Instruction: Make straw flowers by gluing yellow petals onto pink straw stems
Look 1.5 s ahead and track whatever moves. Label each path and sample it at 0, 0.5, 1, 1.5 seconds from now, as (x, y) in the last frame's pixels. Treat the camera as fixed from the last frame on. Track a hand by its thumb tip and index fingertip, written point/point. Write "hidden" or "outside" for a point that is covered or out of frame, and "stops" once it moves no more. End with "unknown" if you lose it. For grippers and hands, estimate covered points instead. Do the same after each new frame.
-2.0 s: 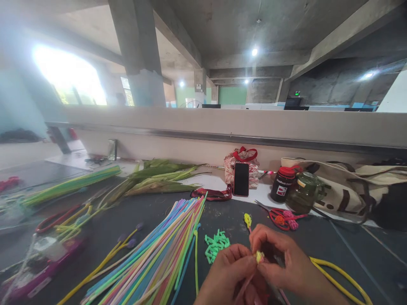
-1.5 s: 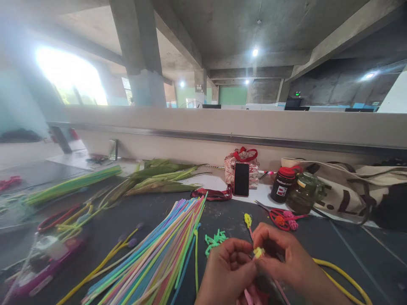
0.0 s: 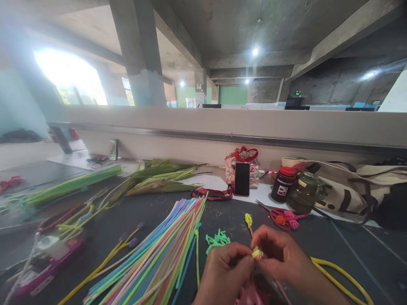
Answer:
pink straw stem with yellow flower head: (256, 253) (253, 249) (251, 244) (255, 248)
left hand: (252, 259)/(258, 269) (250, 251)/(255, 263) (252, 247)/(251, 259) (256, 256)/(255, 263)
right hand: (255, 264)/(256, 257) (253, 261)/(254, 254) (253, 262)/(246, 238) (255, 261)/(253, 251)

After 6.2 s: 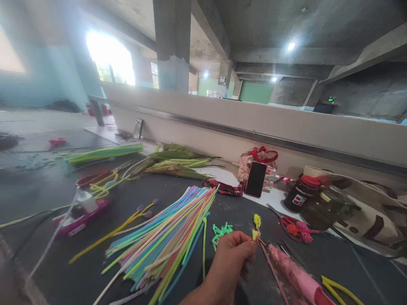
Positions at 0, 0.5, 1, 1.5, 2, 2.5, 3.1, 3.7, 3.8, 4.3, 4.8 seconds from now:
pink straw stem with yellow flower head: (256, 236) (254, 235) (240, 220) (252, 233) (264, 246) (265, 249) (268, 253) (271, 256) (271, 257) (261, 244) (254, 234)
pink hot glue gun: hidden hidden hidden (248, 282) (257, 295) stops
short yellow petal piece: hidden hidden hidden hidden hidden hidden hidden outside outside (265, 260) (260, 248)
left hand: (255, 247)/(253, 251) (252, 242)/(251, 248) (242, 227)/(239, 232) (256, 240)/(251, 247) (266, 254)/(260, 262) (267, 257)/(261, 266) (270, 261)/(263, 267) (273, 266)/(266, 271) (273, 266)/(266, 271) (263, 253)/(260, 258) (259, 240)/(257, 249)

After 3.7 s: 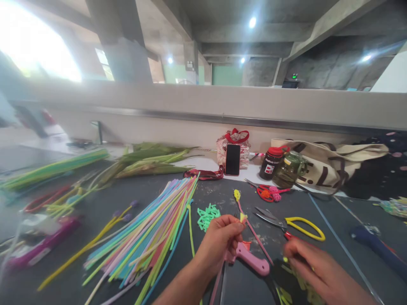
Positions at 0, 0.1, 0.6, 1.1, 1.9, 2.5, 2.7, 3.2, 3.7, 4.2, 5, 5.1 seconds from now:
pink straw stem with yellow flower head: (243, 219) (243, 219) (234, 212) (227, 205) (233, 211) (234, 211) (234, 212) (234, 211) (235, 209) (235, 210) (241, 217) (242, 218)
short yellow petal piece: (286, 259) (276, 250) (239, 223) (234, 215) (236, 214) (236, 213) (236, 213) (236, 212) (237, 210) (237, 210) hidden hidden
left hand: (244, 225)/(240, 231) (244, 226)/(240, 231) (236, 218)/(234, 223) (231, 209)/(231, 217) (234, 216)/(232, 221) (233, 221)/(237, 224) (234, 221)/(237, 225) (232, 219)/(237, 225) (236, 214)/(235, 223) (236, 212)/(235, 222) (237, 220)/(239, 229) (239, 223)/(241, 231)
right hand: (290, 262)/(291, 271) (284, 251)/(284, 261) (245, 224)/(240, 225) (238, 217)/(239, 214) (240, 213)/(241, 222) (239, 213)/(240, 220) (240, 213)/(239, 220) (239, 214)/(239, 219) (240, 212)/(240, 217) (241, 211)/(239, 216) (243, 225)/(234, 208) (245, 225)/(235, 212)

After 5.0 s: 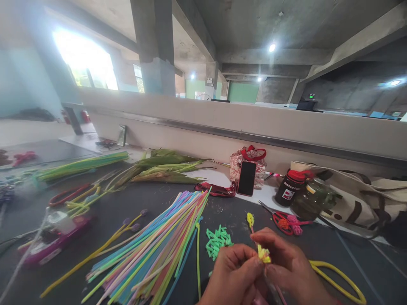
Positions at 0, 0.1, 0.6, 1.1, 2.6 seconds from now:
left hand: (259, 259)/(259, 269) (261, 262)/(261, 272) (261, 263)/(259, 273) (260, 262)/(260, 272) (265, 263)/(259, 258)
right hand: (267, 268)/(254, 240) (272, 270)/(256, 247) (263, 266)/(260, 259) stops

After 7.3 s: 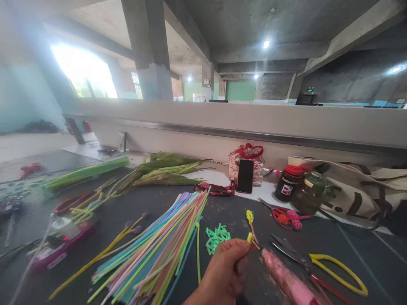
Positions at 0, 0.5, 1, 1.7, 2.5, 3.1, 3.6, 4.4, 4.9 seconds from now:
pink straw stem with yellow flower head: (249, 239) (249, 238) (228, 217) (248, 234) (255, 242) (257, 244) (261, 253) (262, 255) (263, 255)
short yellow petal piece: hidden hidden hidden hidden outside outside (341, 304) (265, 260) (264, 258)
left hand: (250, 245)/(246, 257) (249, 244)/(245, 258) (232, 225)/(233, 230) (251, 243)/(252, 249) (258, 251)/(259, 257) (259, 252)/(260, 259) (264, 260)/(265, 272) (261, 260)/(257, 275) (261, 263)/(259, 275)

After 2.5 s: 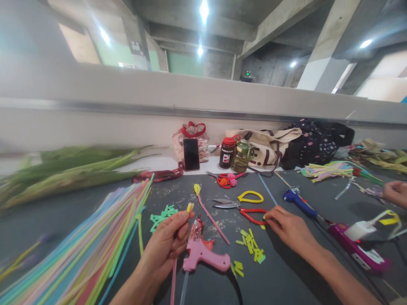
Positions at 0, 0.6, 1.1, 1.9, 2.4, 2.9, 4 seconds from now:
pink straw stem with yellow flower head: (190, 208) (192, 209) (195, 215) (195, 216) (197, 216) (195, 216) (196, 229)
short yellow petal piece: (265, 218) (273, 225) (247, 222) (197, 219) (198, 218) (197, 218) hidden
left hand: (191, 214)/(195, 218) (192, 215)/(196, 220) (196, 219)/(198, 227) (193, 220)/(191, 233) (194, 222)/(193, 232) (193, 222)/(196, 231) (190, 230)/(192, 241)
right hand: (269, 222)/(266, 224) (273, 225)/(274, 231) (247, 218)/(252, 228) (200, 217)/(204, 225) (202, 213)/(204, 218) (201, 212)/(200, 218) (196, 235)/(189, 233)

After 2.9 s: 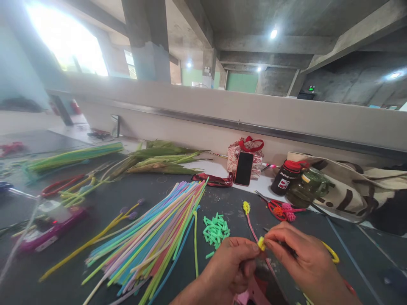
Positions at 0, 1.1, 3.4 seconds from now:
pink straw stem with yellow flower head: (261, 244) (272, 264) (266, 249)
left hand: (260, 250)/(261, 262) (269, 263)/(262, 275) (261, 248)/(266, 265)
right hand: (270, 243)/(267, 248) (270, 271)/(266, 266) (266, 276)/(262, 239)

